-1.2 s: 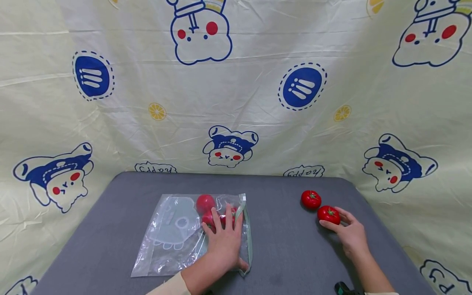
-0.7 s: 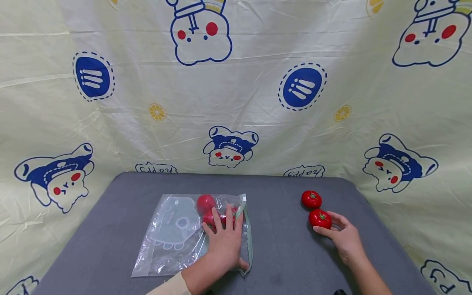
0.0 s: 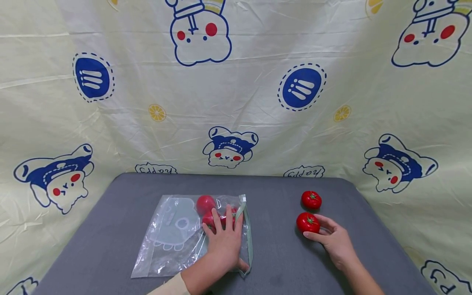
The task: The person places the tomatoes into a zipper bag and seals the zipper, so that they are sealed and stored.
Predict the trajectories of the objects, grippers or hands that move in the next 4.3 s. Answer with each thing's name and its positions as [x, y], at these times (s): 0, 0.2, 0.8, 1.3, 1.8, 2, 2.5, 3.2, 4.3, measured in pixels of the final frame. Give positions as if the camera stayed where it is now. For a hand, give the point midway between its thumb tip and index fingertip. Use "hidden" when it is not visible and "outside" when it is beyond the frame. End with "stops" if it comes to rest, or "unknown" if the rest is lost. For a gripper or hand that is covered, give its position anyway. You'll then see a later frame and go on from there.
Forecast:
red tomato: [308, 224] [303, 225] [292, 226] [280, 226] [268, 227] [263, 227] [256, 226] [255, 225] [250, 225]
right hand: [315, 222] [311, 223] [301, 224] [290, 223] [278, 225] [274, 224] [267, 224] [265, 223] [261, 222]

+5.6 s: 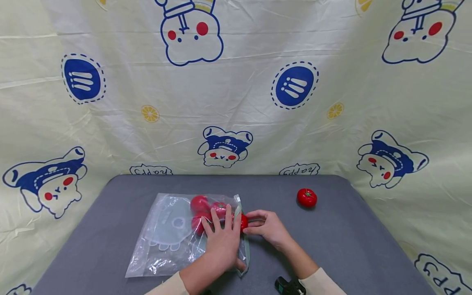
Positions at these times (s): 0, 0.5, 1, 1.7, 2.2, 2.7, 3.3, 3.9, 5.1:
right hand: [252, 221] [250, 221] [253, 220] [274, 211] [289, 202] [301, 196] [315, 194] stops

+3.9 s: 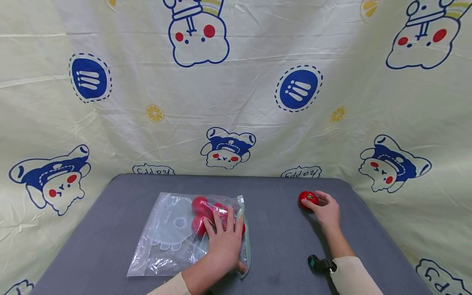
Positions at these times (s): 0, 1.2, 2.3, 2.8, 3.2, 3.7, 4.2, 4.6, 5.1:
red tomato: [308, 201] [309, 200] [309, 202] [305, 205] [301, 206] [296, 210] [290, 214] [284, 218] [276, 221]
right hand: [317, 194] [315, 197] [316, 199] [312, 200] [307, 202] [301, 205] [295, 210] [290, 214] [284, 217]

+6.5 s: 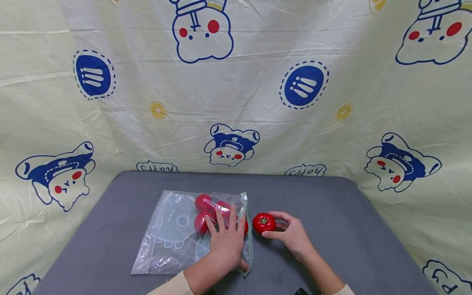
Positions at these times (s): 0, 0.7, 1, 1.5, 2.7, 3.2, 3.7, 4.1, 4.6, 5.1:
red tomato: [264, 224] [259, 223] [256, 225] [250, 226] [242, 226] [240, 226] [234, 226] stops
right hand: [273, 220] [269, 220] [266, 222] [260, 223] [254, 225] [254, 225] [256, 226] [257, 226] [263, 222] [263, 227]

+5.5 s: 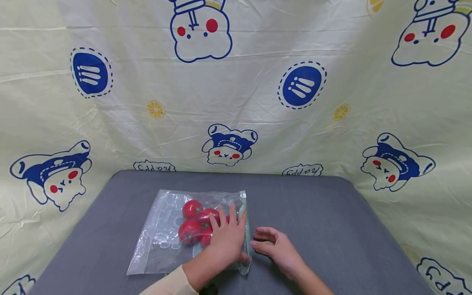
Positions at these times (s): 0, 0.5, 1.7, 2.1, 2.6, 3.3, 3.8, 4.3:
clear zipper bag: [191, 232] [191, 232] [194, 232] [194, 232] [194, 233] [195, 234] [200, 239] [209, 242]
red tomato: [209, 238] [209, 238] [209, 238] [209, 238] [212, 241] [211, 241] [217, 246] [230, 253]
red tomato: [192, 210] [192, 210] [192, 210] [192, 210] [187, 210] hidden hidden [196, 230]
red tomato: [190, 232] [190, 232] hidden hidden hidden hidden [193, 242] [206, 250]
red tomato: [209, 218] [209, 218] [209, 218] [209, 218] [211, 219] [209, 221] [212, 224] [216, 231]
left hand: [256, 233] [260, 228] [252, 191] [252, 192] [249, 197] [249, 194] [242, 192] [235, 186]
right hand: [261, 233] [261, 245] [254, 265] [254, 266] [254, 265] [256, 263] [265, 254] [276, 239]

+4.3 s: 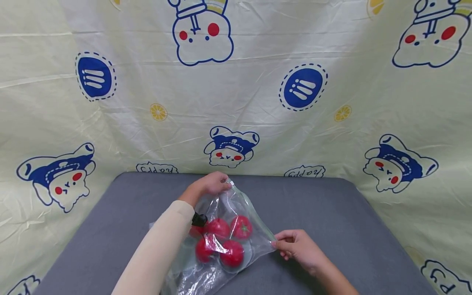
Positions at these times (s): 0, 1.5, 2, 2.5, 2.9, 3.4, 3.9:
clear zipper bag: [211, 243] [234, 235] [238, 232] stops
red tomato: [232, 254] [262, 236] [265, 225] [264, 222] stops
red tomato: [241, 227] [256, 214] [255, 206] stops
red tomato: [198, 229] [217, 231] [220, 231] stops
red tomato: [207, 250] [243, 241] [249, 235] stops
red tomato: [217, 230] [236, 221] [237, 217] stops
left hand: [237, 188] [222, 185] [220, 185] [220, 187] [218, 186] stops
right hand: [278, 241] [286, 197] [281, 184] stops

